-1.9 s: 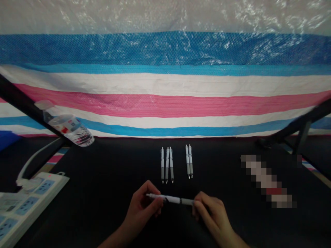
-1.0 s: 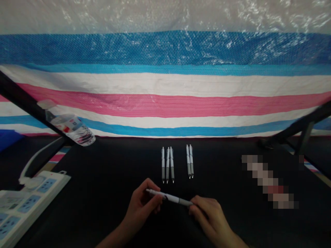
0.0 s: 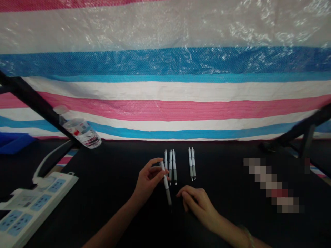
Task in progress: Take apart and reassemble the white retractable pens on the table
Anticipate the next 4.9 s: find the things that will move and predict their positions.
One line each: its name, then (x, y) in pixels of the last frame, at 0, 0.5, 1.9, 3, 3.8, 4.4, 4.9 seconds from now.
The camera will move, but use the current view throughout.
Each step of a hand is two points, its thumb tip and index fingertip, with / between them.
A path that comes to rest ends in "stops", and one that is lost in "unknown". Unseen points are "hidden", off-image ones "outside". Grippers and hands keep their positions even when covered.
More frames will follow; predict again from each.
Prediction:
white retractable pen with gray grip: (166, 184) (166, 184) (165, 167) stops
white retractable pen with gray grip: (190, 164) (190, 164) (190, 166) (176, 197) (177, 196) (177, 195) (177, 192)
left hand: (167, 171)/(163, 161) (166, 172)/(163, 159) (166, 176)/(164, 164) (169, 193)/(165, 200) (162, 194)/(161, 197) stops
right hand: (182, 191)/(177, 201) (182, 192)/(178, 201) (189, 184)/(184, 182) (191, 194)/(186, 199) (196, 195)/(191, 199) (197, 192)/(197, 206) (197, 194)/(197, 198)

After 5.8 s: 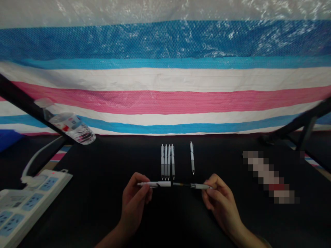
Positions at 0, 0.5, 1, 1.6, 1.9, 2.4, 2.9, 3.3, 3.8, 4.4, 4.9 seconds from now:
white retractable pen with gray grip: (173, 185) (175, 191) (171, 190) (172, 193) (172, 192) (173, 192) (165, 190) (164, 190) (163, 190) (163, 191) (161, 189)
left hand: (148, 182)/(148, 184) (159, 191)/(157, 192) (156, 189)/(154, 190) (157, 190)/(156, 192) (157, 189)/(156, 191) (161, 190)/(159, 188) (162, 180)/(159, 165) (163, 179)/(158, 167) (162, 179)/(154, 164) (161, 177)/(154, 165) (159, 178)/(151, 164)
right hand: (207, 187)/(208, 189) (195, 195)/(194, 193) (194, 193)/(191, 189) (193, 194)/(195, 208) (192, 195)/(191, 205) (191, 193)/(197, 211) (181, 206)/(175, 204) (182, 205)/(176, 200) (183, 203)/(176, 201) (194, 185)/(188, 181) (229, 159)/(236, 152)

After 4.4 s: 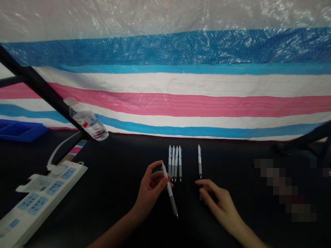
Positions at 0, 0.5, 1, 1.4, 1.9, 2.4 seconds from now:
white retractable pen with gray grip: (170, 191) (168, 188) (168, 188) (168, 188) (167, 185) (165, 161)
left hand: (169, 177)/(162, 164) (167, 177)/(159, 163) (166, 176)/(159, 163) (167, 176)/(160, 165) (164, 172)/(157, 162) (168, 153)/(163, 142)
right hand: (201, 188)/(194, 184) (239, 166)/(246, 159) (243, 164)/(249, 158) (190, 190)/(183, 189) (190, 191)/(184, 190) (195, 186)/(189, 186)

